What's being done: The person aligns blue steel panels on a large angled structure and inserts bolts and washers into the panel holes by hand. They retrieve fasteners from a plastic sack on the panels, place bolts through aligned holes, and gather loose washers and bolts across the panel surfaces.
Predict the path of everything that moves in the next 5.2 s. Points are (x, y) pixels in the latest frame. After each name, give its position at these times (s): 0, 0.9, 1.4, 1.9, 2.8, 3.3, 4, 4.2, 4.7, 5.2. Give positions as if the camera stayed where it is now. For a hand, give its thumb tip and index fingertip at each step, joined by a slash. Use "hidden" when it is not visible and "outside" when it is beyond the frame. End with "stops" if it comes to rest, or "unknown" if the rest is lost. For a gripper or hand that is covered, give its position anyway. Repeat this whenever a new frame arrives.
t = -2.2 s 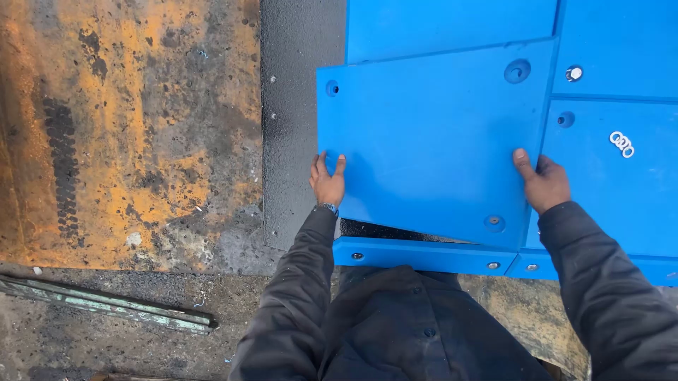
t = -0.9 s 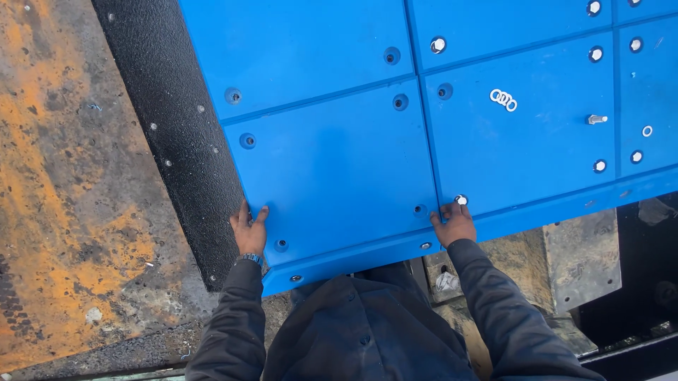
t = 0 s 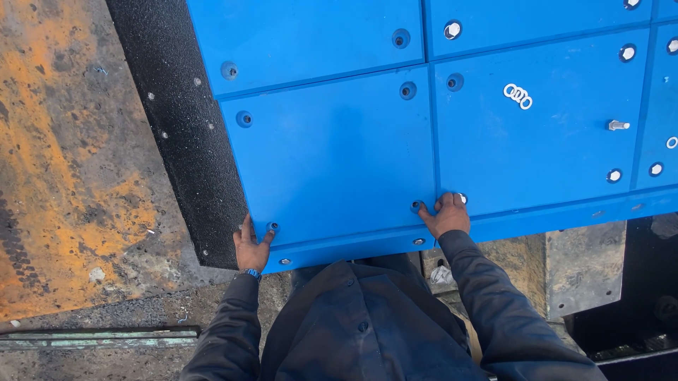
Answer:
blue panel with four corner holes: (334, 157) (338, 150) (375, 145) (381, 135) (374, 143) (378, 142) (377, 140) (375, 141) (371, 150) (314, 160)
left hand: (273, 234)/(248, 213) (273, 227)/(255, 228) (291, 230)/(271, 213) (285, 220)/(265, 203) (284, 219)/(267, 204) (283, 216)/(266, 200) (282, 214)/(265, 198) (282, 209)/(264, 194) (286, 155)/(267, 143) (234, 176)/(218, 168)
right hand: (420, 208)/(440, 209) (424, 205)/(441, 207) (449, 204)/(470, 205) (453, 201)/(474, 208) (452, 202)/(473, 204) (454, 205)/(475, 206) (454, 199)/(474, 202) (456, 200)/(476, 203) (441, 209)/(464, 208) (393, 212)/(411, 210)

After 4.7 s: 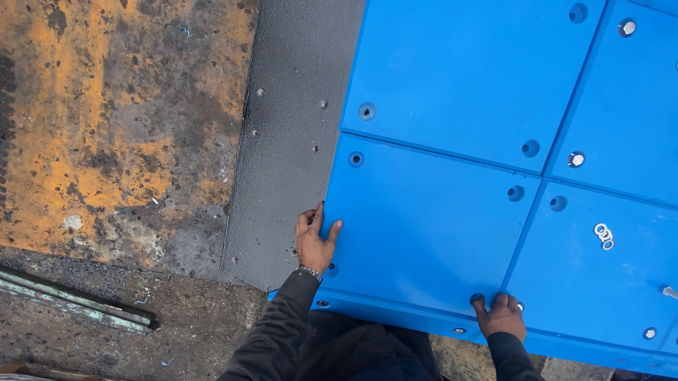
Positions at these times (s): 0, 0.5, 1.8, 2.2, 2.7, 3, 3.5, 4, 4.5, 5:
blue panel with four corner holes: (421, 230) (358, 228) (404, 238) (420, 244) (426, 235) (429, 235) (446, 214) (444, 211) (439, 206) (417, 204)
left hand: (341, 224)/(321, 206) (280, 233)/(264, 221) (332, 250)/(316, 238) (339, 256)/(320, 242) (338, 256)/(318, 240) (338, 258)/(322, 241) (339, 280)/(328, 259) (346, 285)/(325, 256) (344, 285)/(323, 259) (335, 283)/(314, 258)
right hand: (476, 299)/(498, 303) (432, 298)/(450, 299) (479, 313)/(501, 321) (480, 311)/(503, 316) (482, 299)/(504, 303) (485, 296)/(507, 298) (495, 287)/(518, 289) (492, 290)/(516, 294) (497, 287)/(520, 291) (482, 282)/(504, 282)

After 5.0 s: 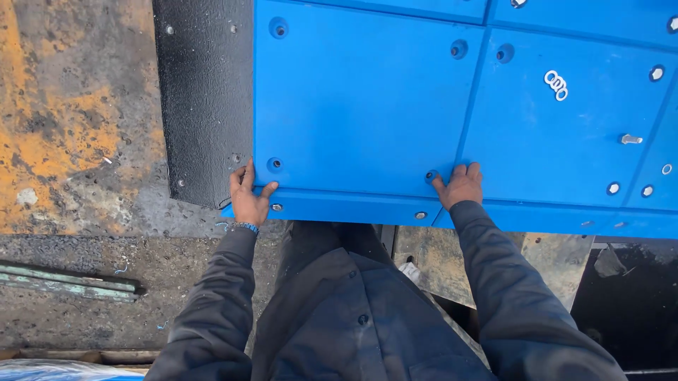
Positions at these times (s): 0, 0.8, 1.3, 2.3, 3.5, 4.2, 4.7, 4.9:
blue panel with four corner holes: (362, 106) (345, 106) (350, 134) (385, 113) stops
silver flat washer: (551, 77) (551, 77) (551, 77) (638, 67) (523, 82) (423, 55) (426, 48) (426, 48)
silver flat washer: (555, 83) (555, 83) (555, 83) (640, 72) (519, 83) (420, 59) (434, 70) (439, 74)
silver flat washer: (558, 87) (558, 87) (558, 87) (664, 67) (553, 68) (447, 34) (447, 50) (447, 57)
silver flat washer: (561, 94) (561, 94) (561, 94) (561, 94) (560, 65) (467, 29) (531, 0) (538, 2)
silver hex bolt: (630, 139) (630, 139) (630, 139) (630, 139) outside (573, 24) outside outside
left hand: (277, 187)/(251, 160) (281, 191)/(257, 168) (283, 213)/(258, 188) (595, 96)/(600, 75) (516, 86)/(511, 85) (432, 56)/(423, 57) (499, 38)/(493, 36) (512, 36)/(505, 31)
right hand: (434, 179)/(457, 176) (433, 168)/(455, 163) (438, 190)/(459, 185) (613, 103)/(621, 97) outside (526, 64)/(522, 57) (530, 46)/(539, 34) (531, 40)/(539, 32)

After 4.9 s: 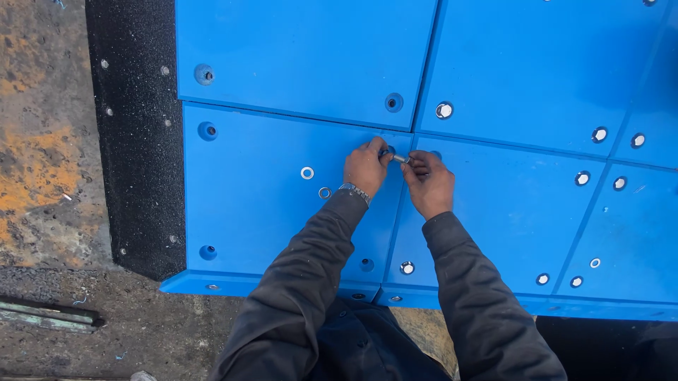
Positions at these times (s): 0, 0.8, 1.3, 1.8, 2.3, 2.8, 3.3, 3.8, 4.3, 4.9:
silver flat washer: (310, 206) (313, 235) (308, 235) (303, 233) (310, 225) (328, 227) (533, 165) (571, 181) (561, 200) (388, 242)
silver hex bolt: (402, 159) (382, 153) (387, 150) (399, 144) (403, 140) (376, 143) (462, 106) stops
silver hex bolt: outside outside outside outside outside outside outside outside (652, 175) (460, 254)
silver hex bolt: outside outside outside outside outside outside outside (675, 154) (659, 171) (468, 261)
left hand: (390, 154)/(384, 149) (316, 226)/(313, 226) (310, 227)/(308, 227) (304, 226)/(302, 225) (308, 224)/(306, 217) (330, 222)/(329, 215) (549, 161)/(546, 162) (587, 179)/(584, 174) (576, 200)/(576, 193) (399, 248)/(394, 245)
right hand: (403, 166)/(411, 155) (389, 163)/(381, 154) (386, 160)/(398, 150) (397, 145)/(415, 144) (402, 136)/(419, 153) (360, 150)/(373, 152) (627, 131)/(634, 135) outside outside/(665, 158) (456, 264)/(459, 259)

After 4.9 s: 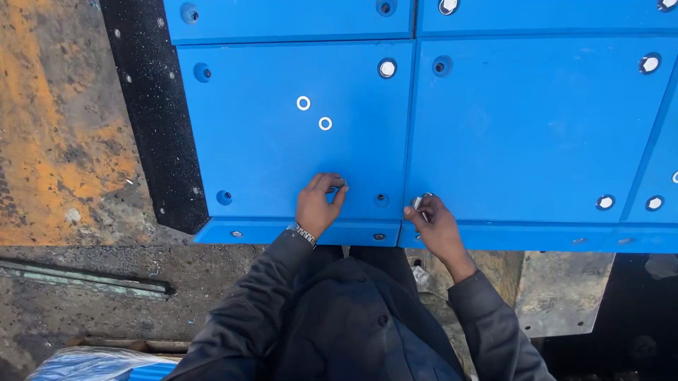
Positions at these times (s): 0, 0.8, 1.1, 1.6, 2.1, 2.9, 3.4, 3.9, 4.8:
silver flat washer: (342, 185) (390, 173) (390, 173) (390, 173) (390, 173) hidden hidden hidden hidden
silver hex bolt: (417, 203) (395, 204) (391, 196) (372, 172) (361, 160) (376, 172) (380, 170) (387, 162) (373, 165)
silver hex bolt: (427, 212) (406, 219) (405, 211) hidden hidden hidden hidden hidden hidden
left hand: (345, 187)/(341, 184) (375, 203)/(380, 162) (373, 204)/(382, 156) (367, 193)/(373, 156) (266, 197)/(260, 190) (240, 194)/(236, 192) (238, 191)/(236, 189) (239, 191)/(237, 190) (235, 197)/(234, 196)
right hand: (406, 210)/(416, 208) (395, 206)/(399, 206) (394, 200)/(406, 202) (381, 182)/(388, 171) (383, 173)/(390, 162) (395, 167)/(413, 175) (399, 176)/(412, 168) (417, 174)/(408, 161) (395, 172)/(403, 160)

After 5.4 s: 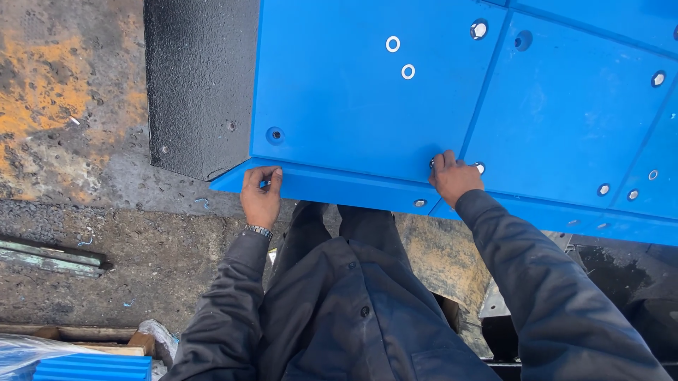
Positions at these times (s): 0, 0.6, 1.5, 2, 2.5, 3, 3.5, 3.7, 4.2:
silver hex bolt: (435, 163) (434, 156) (438, 163) (437, 166) (448, 181) (447, 179) (443, 181) (439, 185) (434, 185)
left hand: (281, 170)/(278, 170) (279, 171)/(277, 170) (283, 170)/(280, 170) (281, 170)/(278, 170) (285, 165)/(258, 144) (295, 167)/(259, 140) (292, 167)/(255, 138) stops
right hand: (431, 177)/(442, 165) (429, 155)/(447, 157) (437, 171)/(444, 160) (435, 174)/(446, 167) (440, 186)/(457, 180) (447, 173)/(461, 180) (440, 179)/(454, 181) (437, 184)/(456, 185) (429, 189)/(445, 187)

